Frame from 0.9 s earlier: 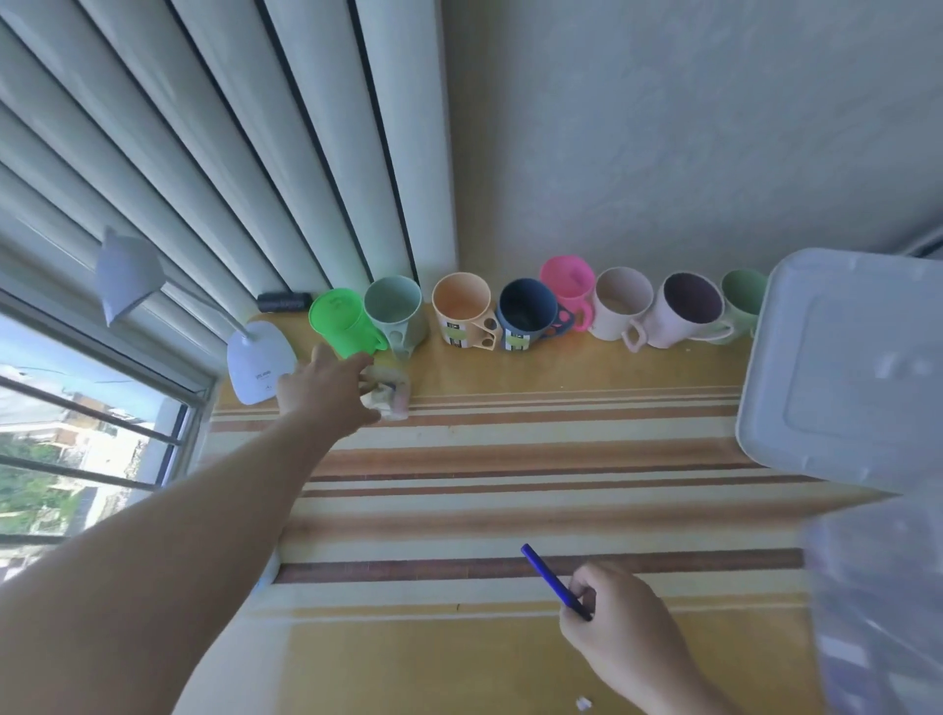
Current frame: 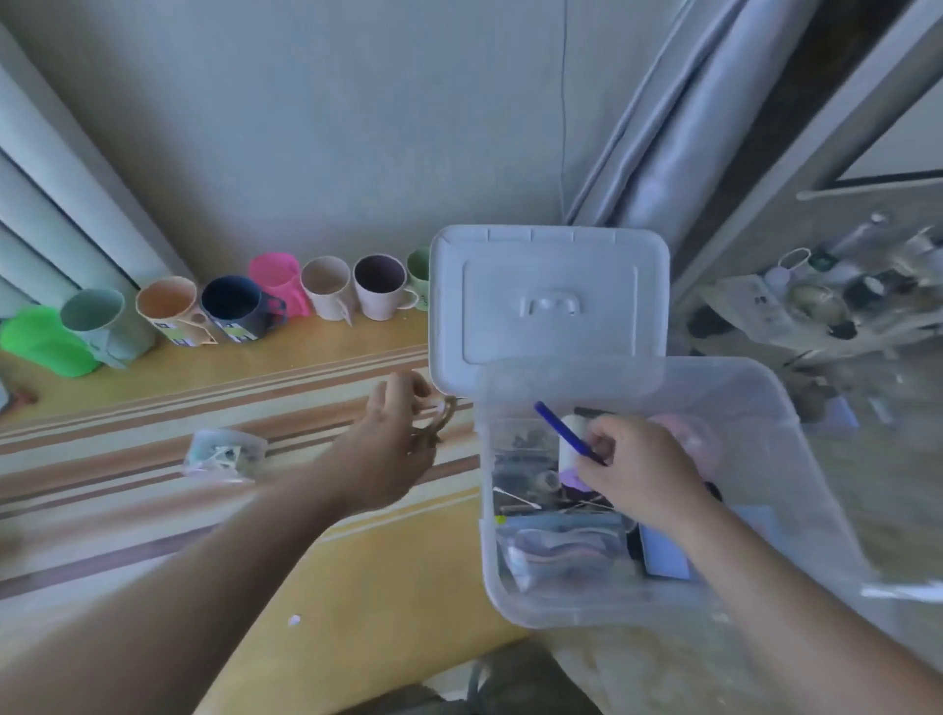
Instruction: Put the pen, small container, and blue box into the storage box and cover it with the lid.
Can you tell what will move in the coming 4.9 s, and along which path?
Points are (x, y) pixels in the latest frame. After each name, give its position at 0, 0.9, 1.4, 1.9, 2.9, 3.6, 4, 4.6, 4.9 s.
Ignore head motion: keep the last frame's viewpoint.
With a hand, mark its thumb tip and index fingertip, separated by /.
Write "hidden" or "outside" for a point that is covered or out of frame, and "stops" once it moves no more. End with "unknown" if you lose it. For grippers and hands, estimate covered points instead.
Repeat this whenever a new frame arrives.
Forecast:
blue pen: (570, 433) (581, 506) hidden hidden hidden hidden hidden hidden hidden
small clear round container: (225, 456) (225, 456) (225, 456) (204, 514) (251, 521) (503, 449) (633, 473) (608, 531) (635, 518)
blue-lidded box with yellow valve: hidden outside outside outside (147, 522) (394, 400) (560, 411) (558, 393) (567, 407)
tan hair clip: (438, 417) hidden hidden hidden hidden hidden hidden (543, 503) (543, 503)
left hand: (428, 445)/(426, 403) (574, 535)/(573, 481) (166, 509)/(145, 456) (176, 543)/(164, 471) (144, 580)/(105, 494) (421, 482)/(388, 360) (609, 489)/(578, 373) (611, 461)/(572, 349) (613, 476)/(587, 364)
right hand: (584, 468)/(590, 466) (598, 506)/(602, 495) (257, 474)/(249, 422) (235, 532)/(214, 496) (249, 557)/(243, 471) (503, 503)/(508, 385) (637, 526)/(644, 434) (628, 577)/(603, 480) (641, 544)/(616, 447)

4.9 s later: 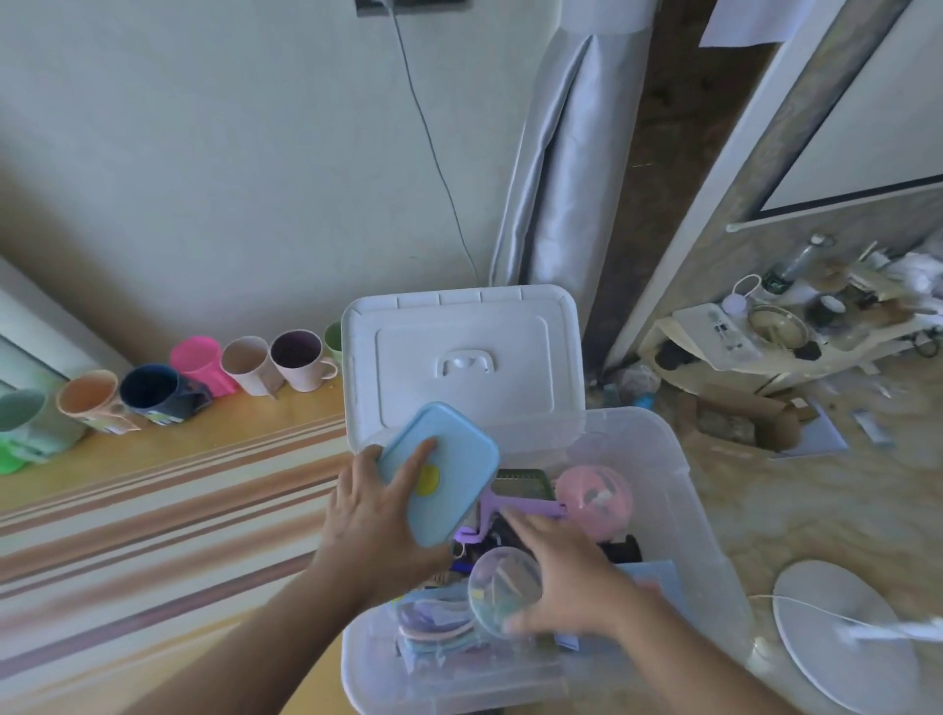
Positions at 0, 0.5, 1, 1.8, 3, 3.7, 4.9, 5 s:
small clear round container: (505, 590) (313, 633) stops
blue-lidded box with yellow valve: (438, 476) (464, 485) (435, 491) (242, 547) stops
large clear storage box: (538, 563) (538, 563) (538, 563) (523, 566) (328, 558) (341, 599) stops
white storage box lid with handle: (464, 367) (464, 367) (464, 367) (464, 367) (464, 367) (464, 367) (417, 323) (386, 344)
left hand: (453, 553)/(431, 437) (444, 546)/(473, 452) (420, 551)/(451, 478) (354, 567)/(343, 508) (139, 596)/(158, 556) (239, 583)/(231, 497) (218, 323)/(266, 338) (166, 349)/(198, 353)
right hand: (503, 621)/(489, 514) (470, 506)/(494, 430) (457, 515)/(474, 462) (681, 572)/(696, 491) (449, 566)/(461, 500) (462, 529)/(478, 447) (573, 311)/(568, 302) (569, 307)/(545, 308)

